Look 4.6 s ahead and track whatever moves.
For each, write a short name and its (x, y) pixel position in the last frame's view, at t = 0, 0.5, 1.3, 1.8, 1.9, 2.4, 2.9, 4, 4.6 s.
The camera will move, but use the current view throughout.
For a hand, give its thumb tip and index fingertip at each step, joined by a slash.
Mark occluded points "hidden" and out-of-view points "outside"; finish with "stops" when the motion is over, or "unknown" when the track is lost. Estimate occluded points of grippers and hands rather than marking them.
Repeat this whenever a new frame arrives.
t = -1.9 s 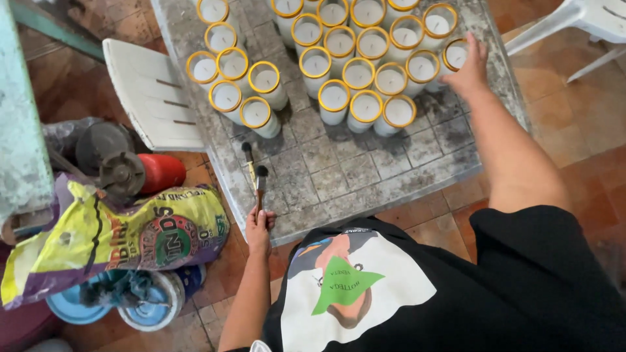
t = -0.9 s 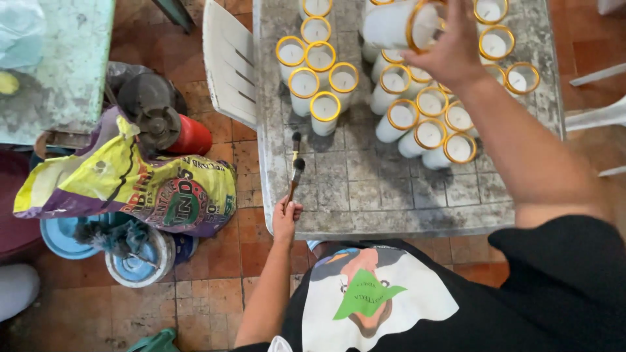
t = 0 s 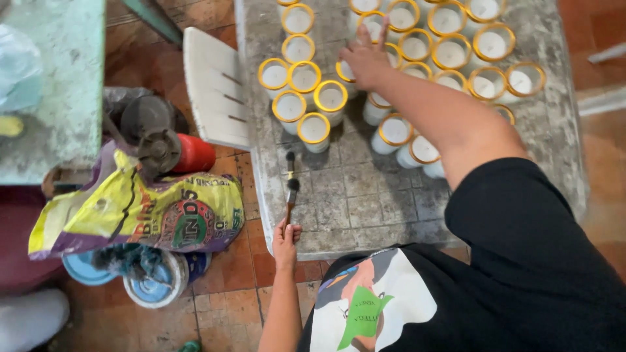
brown-handled brush: (291, 203) (291, 205) (292, 207) (290, 209) (290, 208) (289, 209) (290, 208) (279, 172) (301, 173)
gold-rimmed white glass candle: (517, 85) (517, 85) (573, 63) (356, 134) (355, 133) (356, 136) stops
gold-rimmed white glass candle: (332, 103) (332, 103) (332, 103) (332, 103) (332, 103) (332, 103) (330, 106) (324, 207) (319, 212)
left hand: (289, 225)/(287, 217) (287, 224)/(285, 217) (289, 226)/(288, 218) (287, 226)/(285, 219) (287, 227)/(285, 219) (286, 229)/(285, 220) (288, 228)/(285, 219) (278, 200)/(281, 191) (297, 198)/(300, 187)
right hand: (358, 78)/(341, 59) (515, 91)/(543, 34) (572, 85)/(619, 38) (360, 151)/(353, 110) (358, 149)/(350, 112) (365, 148)/(345, 116) (329, 124)/(325, 85) (315, 226)/(322, 186) (353, 209)/(345, 213)

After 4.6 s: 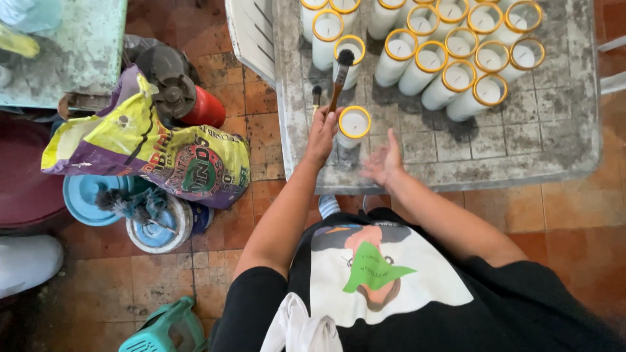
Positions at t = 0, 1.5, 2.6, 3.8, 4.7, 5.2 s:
brown-handled brush: (338, 85) (197, 157) (180, 113) (212, 142) (171, 132) (206, 112)
gold-rimmed white glass candle: (351, 128) (119, 131) (201, 70) (209, 86) (160, 82) (236, 48)
left hand: (332, 110)/(334, 103) (201, 177)/(208, 162) (189, 140)/(175, 126) (207, 165)/(199, 148) (175, 168)/(171, 150) (210, 151)/(193, 134)
right hand: (386, 126)/(373, 139) (168, 160)/(124, 117) (203, 38)/(200, 64) (209, 53)/(207, 74) (193, 116)/(178, 40) (239, 20)/(229, 39)

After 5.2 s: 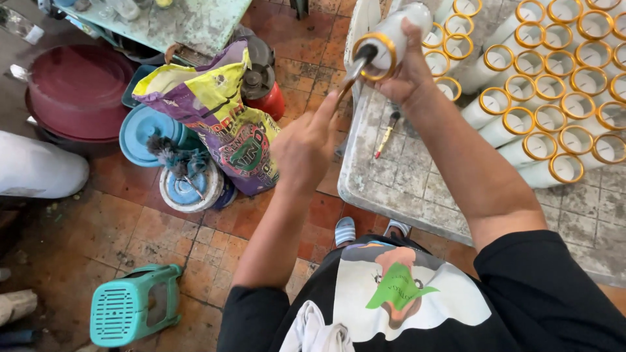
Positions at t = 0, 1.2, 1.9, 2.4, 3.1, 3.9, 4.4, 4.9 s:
brown-handled brush: (349, 80) (369, 101) (359, 115) (341, 131) (478, 82) (500, 70) (374, 73) (344, 133)
gold-rimmed white glass candle: (482, 110) (482, 110) (482, 110) (482, 110) (487, 103) (478, 72) (473, 84) (473, 84)
gold-rimmed white glass candle: (393, 41) (409, 89) (430, 87) (448, 158) (470, 152) (470, 113) (468, 111) (478, 108)
left hand: (332, 114)/(331, 93) (348, 126)/(351, 111) (342, 128)/(345, 117) (327, 147)/(329, 135) (470, 121)/(464, 104) (474, 86)/(478, 78) (388, 97)/(381, 88) (347, 154)/(347, 150)
right hand: (403, 22)/(373, 38) (421, 68)/(391, 84) (429, 77)/(410, 86) (459, 152)/(441, 149) (473, 160)/(448, 160) (467, 126)/(450, 129) (456, 133)/(444, 131) (439, 91)/(421, 96)

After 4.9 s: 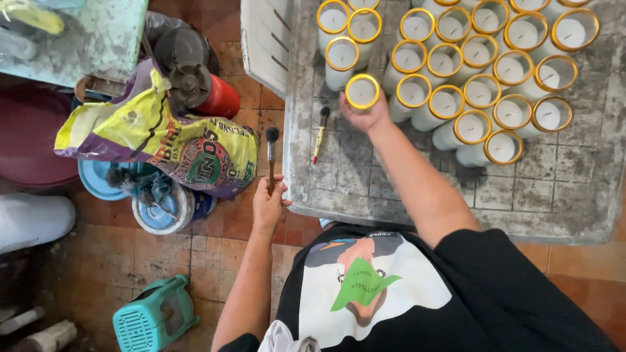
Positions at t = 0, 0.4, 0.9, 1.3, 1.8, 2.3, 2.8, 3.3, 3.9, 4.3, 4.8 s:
brown-handled brush: (271, 159) (287, 166) (250, 158) (227, 163) (169, 169) (143, 180) (177, 127) (207, 148) (177, 173) (103, 169) (124, 162)
gold-rimmed white glass candle: (362, 96) (339, 132) (230, 126) (174, 145) (128, 151) (134, 129) (174, 120) (193, 109) (196, 112) (117, 129) (114, 154)
left hand: (279, 182)/(279, 177) (277, 188)/(275, 179) (243, 180)/(243, 169) (220, 184)/(216, 171) (173, 199)/(166, 181) (156, 210)/(132, 196) (189, 161)/(167, 139) (203, 169)/(206, 142) (168, 188)/(169, 189) (133, 198)/(123, 174) (148, 195)/(134, 170)
right hand: (373, 78)/(355, 87) (352, 117)/(334, 120) (253, 120)/(236, 115) (202, 132)/(202, 142) (183, 156)/(160, 96) (160, 101)/(169, 87) (192, 79)/(196, 85) (214, 66)/(213, 77) (209, 83)/(225, 76) (184, 130)/(168, 63) (171, 155)/(156, 93)

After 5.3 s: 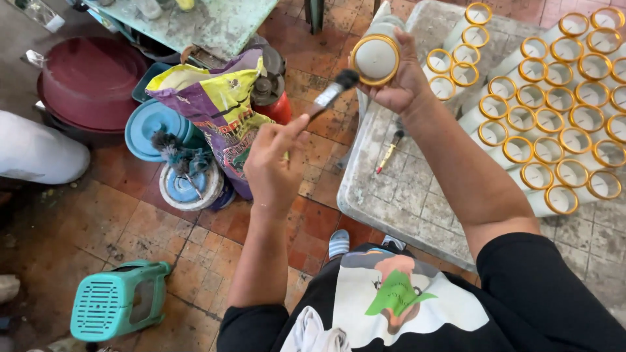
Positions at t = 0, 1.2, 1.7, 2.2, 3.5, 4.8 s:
brown-handled brush: (322, 103) (298, 101) (311, 121) (392, 143) (388, 182) (378, 170)
gold-rimmed white glass candle: (379, 53) (394, 72) (416, 129) (472, 174) (485, 164) (485, 164)
left hand: (302, 133)/(301, 116) (297, 131)/(296, 114) (300, 138)/(301, 125) (374, 153)/(381, 143) (380, 193)/(382, 181) (369, 183)/(371, 170)
right hand: (397, 30)/(364, 43) (367, 91)/(393, 80) (417, 130)/(418, 122) (483, 168)/(474, 164) (490, 134)/(490, 127) (496, 121)/(492, 109)

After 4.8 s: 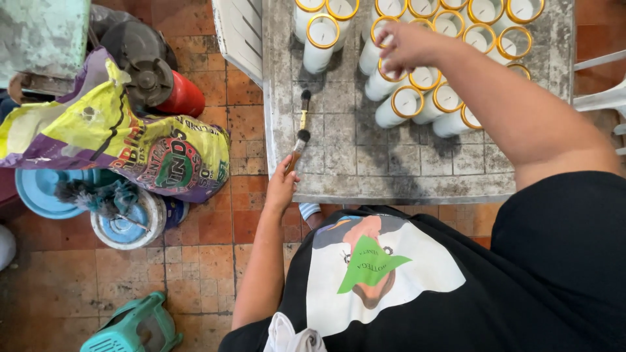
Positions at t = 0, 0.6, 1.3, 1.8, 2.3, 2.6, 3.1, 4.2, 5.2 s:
brown-handled brush: (296, 154) (296, 157) (294, 161) (294, 162) (293, 160) (291, 159) (286, 162) (285, 166) (281, 168)
left hand: (292, 173)/(289, 156) (291, 177)/(289, 159) (290, 181)/(287, 162) (291, 181)/(288, 163) (290, 180)/(287, 162) (288, 180)/(286, 162) (284, 181)/(281, 162) (282, 187)/(280, 167) (281, 187)/(278, 169)
right hand: (390, 65)/(382, 50) (399, 78)/(388, 71) (398, 84)/(386, 76) (399, 83)/(385, 74) (385, 82)/(382, 70) (388, 82)/(382, 69) (373, 68)/(384, 47) (397, 85)/(382, 65) (394, 83)/(378, 61)

